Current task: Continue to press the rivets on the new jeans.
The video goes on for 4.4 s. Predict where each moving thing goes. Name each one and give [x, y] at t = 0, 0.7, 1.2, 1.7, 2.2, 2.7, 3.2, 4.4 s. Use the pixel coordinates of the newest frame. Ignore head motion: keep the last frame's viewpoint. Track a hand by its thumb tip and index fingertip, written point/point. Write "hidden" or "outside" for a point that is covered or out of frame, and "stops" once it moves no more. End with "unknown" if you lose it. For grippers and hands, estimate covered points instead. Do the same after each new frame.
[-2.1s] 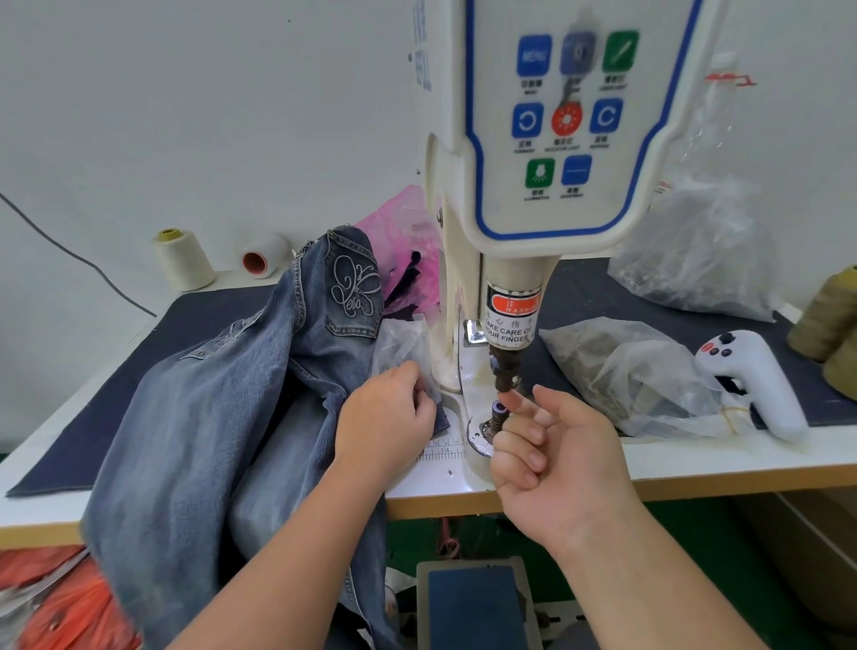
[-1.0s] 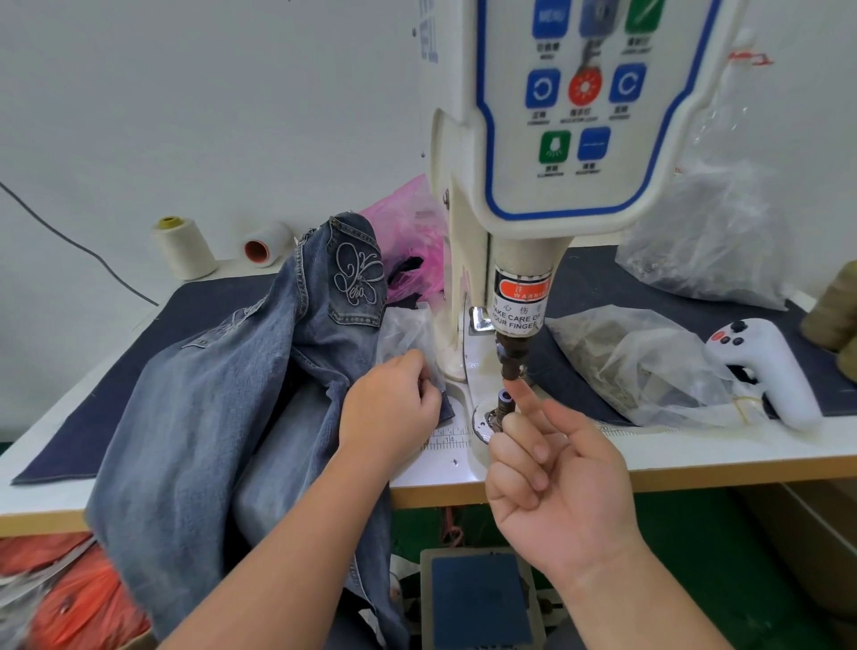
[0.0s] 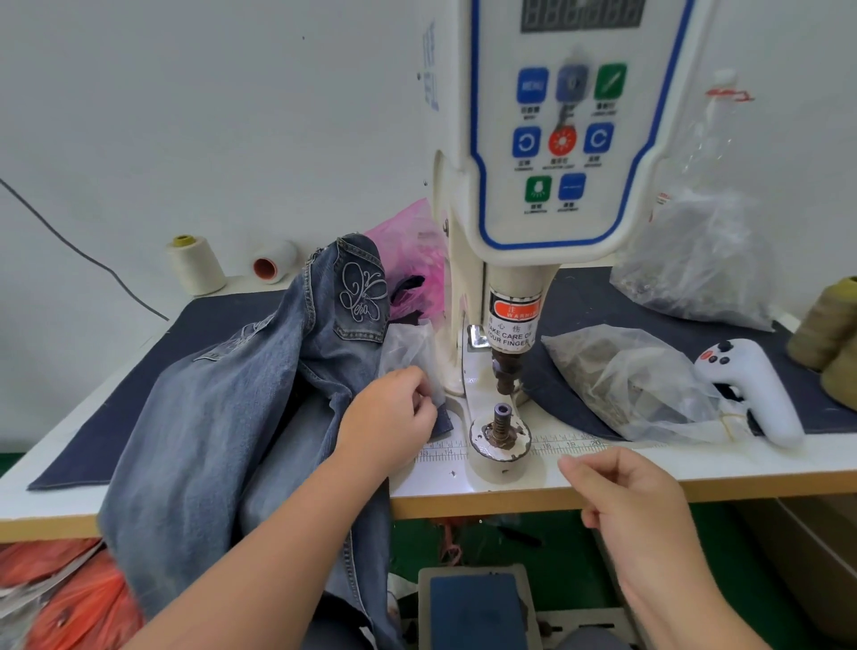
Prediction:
blue jeans with butterfly embroidery: [254, 415] [295, 421] [277, 468] [402, 574] [494, 568] [513, 603] [549, 617] [501, 535]
left hand: [424, 396]/[428, 397] [303, 323]/[289, 319] [237, 409]/[212, 403] [313, 643]/[355, 528] [426, 579]/[409, 642] [529, 593]/[523, 545] [562, 601]/[538, 589] [491, 421]/[479, 452]
right hand: [555, 452]/[565, 480] [534, 484]/[579, 524] [474, 450]/[466, 464] [470, 441]/[469, 417] [570, 496]/[591, 508] [520, 540]/[536, 551] [497, 608]/[527, 619] [533, 454]/[553, 457]

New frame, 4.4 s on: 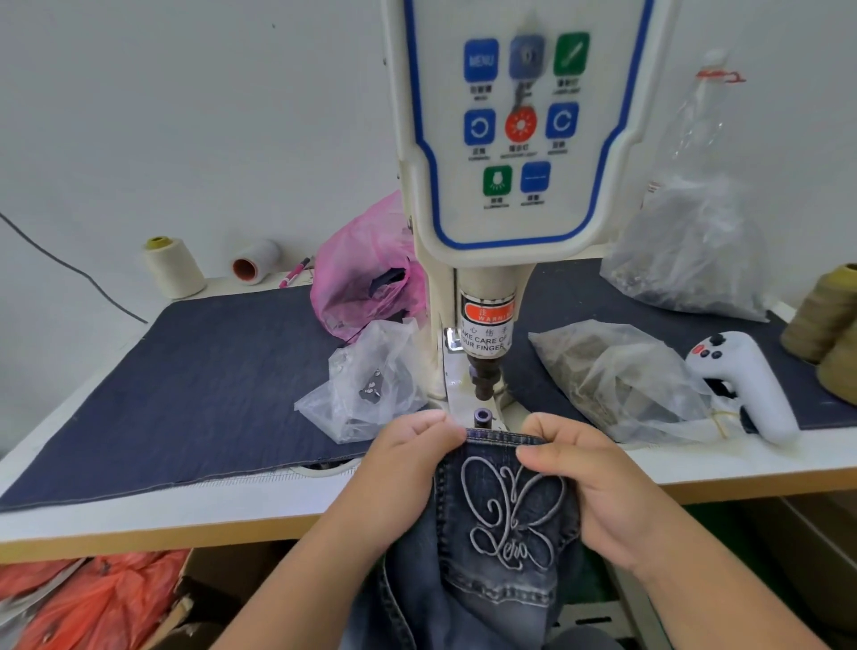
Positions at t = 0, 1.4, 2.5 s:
left hand: [468, 429]/[456, 462] [464, 414]/[448, 444] [451, 414]/[430, 437]
right hand: [512, 464]/[533, 467] [513, 422]/[531, 437] [510, 413]/[522, 431]

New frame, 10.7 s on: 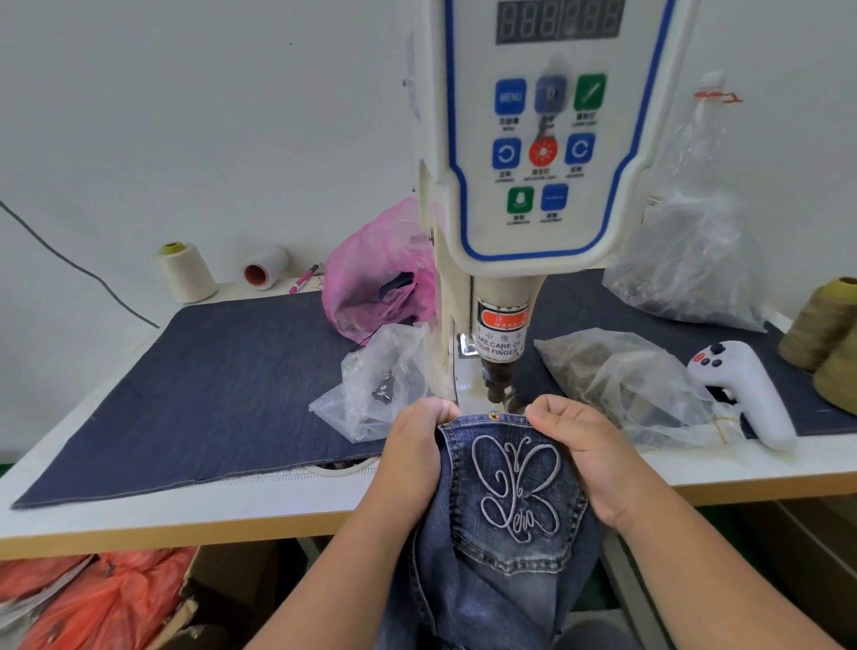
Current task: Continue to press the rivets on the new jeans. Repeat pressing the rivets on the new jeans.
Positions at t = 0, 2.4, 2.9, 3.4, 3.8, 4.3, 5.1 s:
blue jeans with butterfly embroidery: [489, 539] [261, 424] [253, 442] [235, 417] stops
small silver rivet post: hidden hidden hidden hidden hidden [456, 389] [492, 410]
left hand: [448, 418]/[456, 444] [277, 283]/[258, 306] [279, 406]/[270, 344] [380, 379]/[387, 380] [373, 381]/[379, 383] [453, 389]/[459, 397] [487, 408]/[492, 417]
right hand: [522, 414]/[532, 432] [234, 562]/[236, 538] [232, 573]/[231, 535] [591, 393]/[586, 402] [587, 413]/[587, 419] stops

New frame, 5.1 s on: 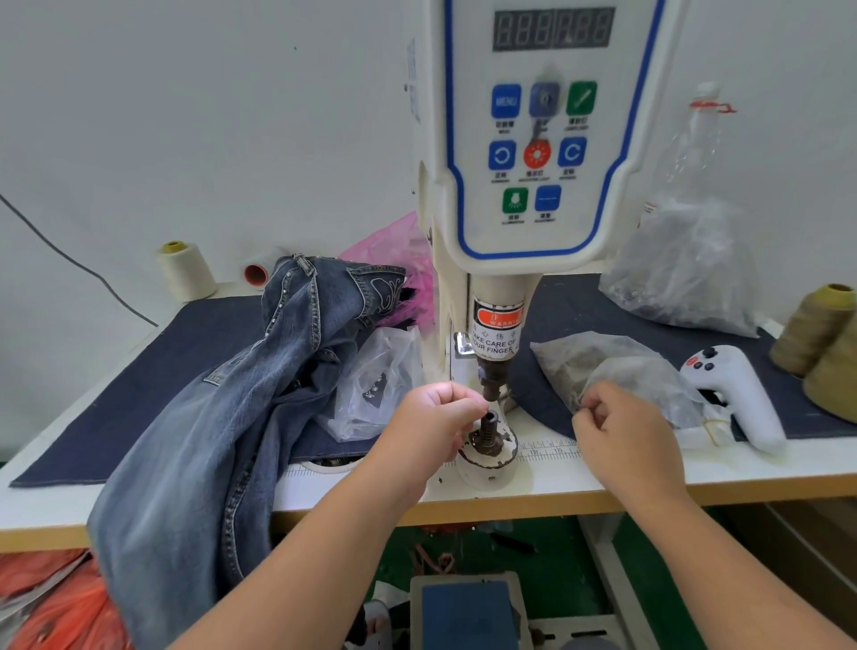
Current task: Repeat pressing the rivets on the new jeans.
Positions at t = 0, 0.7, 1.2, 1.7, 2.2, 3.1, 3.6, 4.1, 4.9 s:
left hand: [482, 407]/[487, 416] [485, 408]/[486, 413] [455, 390]/[463, 389] [366, 400]/[371, 407] [368, 407]/[369, 417] [367, 410]/[370, 418] [367, 410]/[369, 419] [371, 408]/[375, 409] [342, 421]/[376, 405]
right hand: [586, 412]/[584, 421] [587, 410]/[584, 420] [630, 391]/[620, 392] [623, 396]/[608, 405] [630, 399]/[618, 415] [624, 394]/[612, 400] [577, 402]/[584, 407] [501, 415]/[506, 429] [569, 407]/[562, 407]

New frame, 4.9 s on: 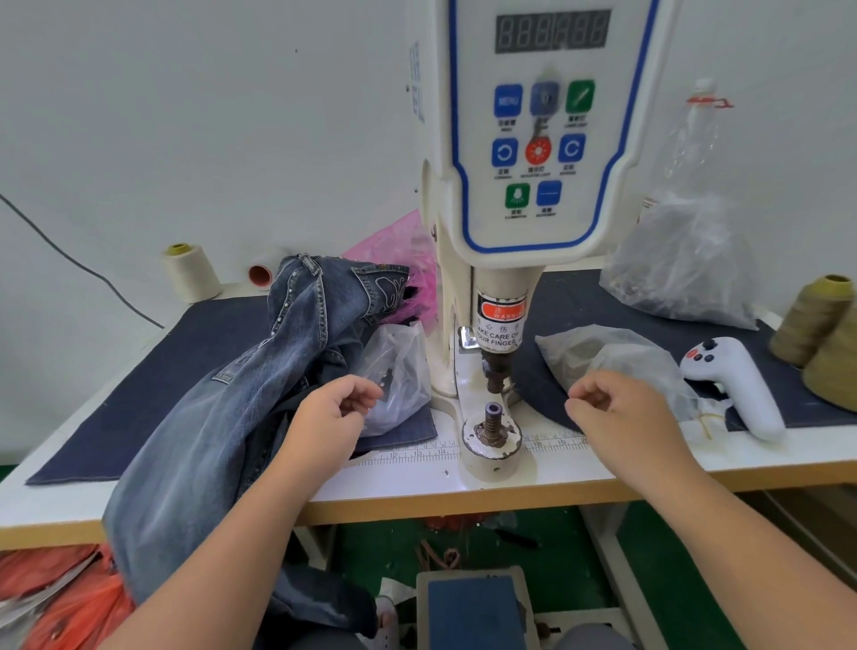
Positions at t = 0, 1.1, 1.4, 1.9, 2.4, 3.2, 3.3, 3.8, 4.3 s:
left hand: [348, 417]/[381, 400] [353, 442]/[347, 444] [346, 445]/[347, 449] [361, 437]/[361, 449] [359, 387]/[364, 398] [414, 405]/[417, 418] stops
right hand: [571, 399]/[564, 399] [632, 406]/[623, 407] [624, 394]/[620, 408] [626, 396]/[617, 403] [619, 400]/[613, 415] [622, 383]/[617, 401] [620, 389]/[614, 401] [498, 396]/[496, 403] [502, 398]/[497, 396]

